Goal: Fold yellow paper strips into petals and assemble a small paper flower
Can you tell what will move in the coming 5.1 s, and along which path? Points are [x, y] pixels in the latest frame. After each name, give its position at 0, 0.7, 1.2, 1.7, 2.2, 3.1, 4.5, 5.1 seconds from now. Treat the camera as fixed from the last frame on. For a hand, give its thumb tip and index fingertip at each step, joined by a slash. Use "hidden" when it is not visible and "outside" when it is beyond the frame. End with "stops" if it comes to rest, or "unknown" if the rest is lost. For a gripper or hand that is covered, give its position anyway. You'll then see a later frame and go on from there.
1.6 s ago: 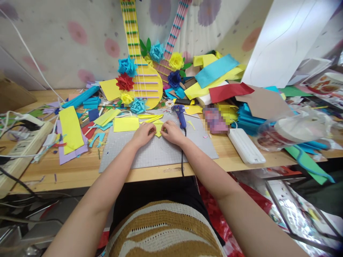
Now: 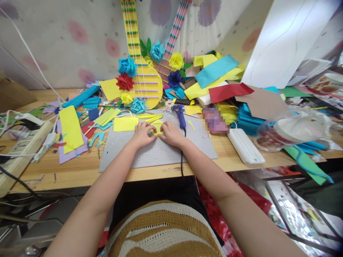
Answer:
left hand: [156, 136]/[156, 133] [155, 134]/[156, 132] [147, 131]/[152, 130] [159, 136]/[157, 134] [159, 136]/[157, 131] [151, 136]/[161, 130] [145, 132]/[153, 121] [151, 134]/[156, 120]
right hand: [158, 136]/[160, 131] [157, 136]/[160, 131] [157, 137]/[160, 131] [163, 133]/[162, 129] [165, 131]/[162, 128] [166, 128]/[159, 124] [161, 131]/[158, 131] [161, 131]/[157, 129]

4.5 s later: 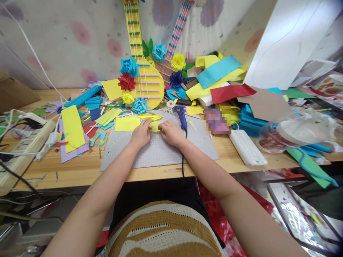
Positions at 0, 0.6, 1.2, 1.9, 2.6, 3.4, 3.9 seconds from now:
left hand: [146, 132]/[154, 121] [152, 134]/[157, 121] [152, 131]/[152, 123] [151, 129]/[148, 120] [151, 129]/[149, 125] [153, 129]/[153, 130] [147, 130]/[153, 129]

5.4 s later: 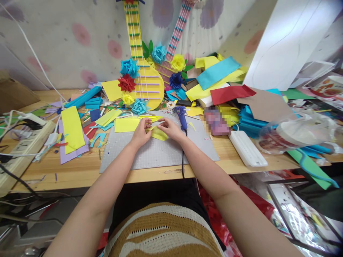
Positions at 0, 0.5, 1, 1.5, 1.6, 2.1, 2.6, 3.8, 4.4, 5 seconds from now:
left hand: [152, 130]/[150, 121] [156, 128]/[150, 119] [149, 130]/[149, 117] [152, 131]/[151, 118] [150, 128]/[148, 116] [149, 133]/[150, 125] [150, 133]/[151, 130] stops
right hand: [158, 126]/[157, 122] [165, 124]/[167, 119] [165, 129]/[160, 123] [162, 132]/[158, 130] [162, 131]/[159, 131] [164, 129]/[162, 129] [164, 133]/[162, 132] [163, 128]/[162, 128] [161, 130]/[161, 128] [168, 130]/[163, 126]

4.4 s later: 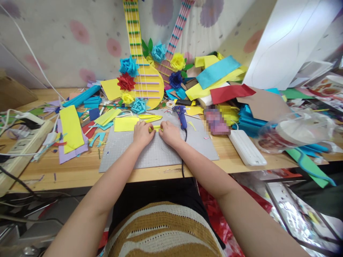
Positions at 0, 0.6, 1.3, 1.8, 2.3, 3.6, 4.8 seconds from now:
left hand: [154, 130]/[153, 130] [147, 130]/[153, 129] [150, 126]/[149, 124] [152, 129]/[150, 127] [152, 129]/[151, 128] [152, 132]/[150, 131] [154, 134]/[150, 134]
right hand: [160, 129]/[161, 127] [167, 130]/[163, 125] [162, 127]/[162, 125] [161, 126]/[160, 127] [159, 129]/[159, 126] stops

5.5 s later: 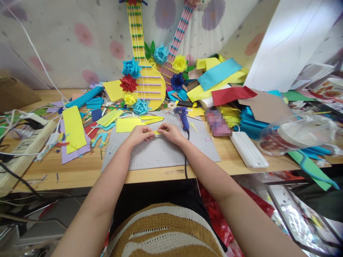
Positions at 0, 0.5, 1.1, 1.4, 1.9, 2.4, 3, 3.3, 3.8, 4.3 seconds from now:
small folded yellow paper: [156, 133] [157, 131] [157, 129] [157, 132] [155, 130] [155, 130] [155, 130] [154, 129] [157, 126] [154, 117]
left hand: [158, 134]/[154, 134] [156, 130]/[153, 133] [156, 129]/[153, 131] [157, 131]/[156, 132] [153, 130]/[151, 126] [152, 132]/[150, 124] [152, 132]/[149, 133] [150, 133]/[147, 130] [157, 130]/[154, 126] [152, 118]/[145, 116]
right hand: [159, 130]/[159, 132] [160, 129]/[160, 130] [160, 128]/[161, 124] [158, 132]/[159, 128] [159, 130]/[162, 129] [159, 128]/[160, 128] [160, 125]/[163, 127] [161, 125]/[163, 127] [160, 123]/[162, 125] [164, 120]/[167, 120]

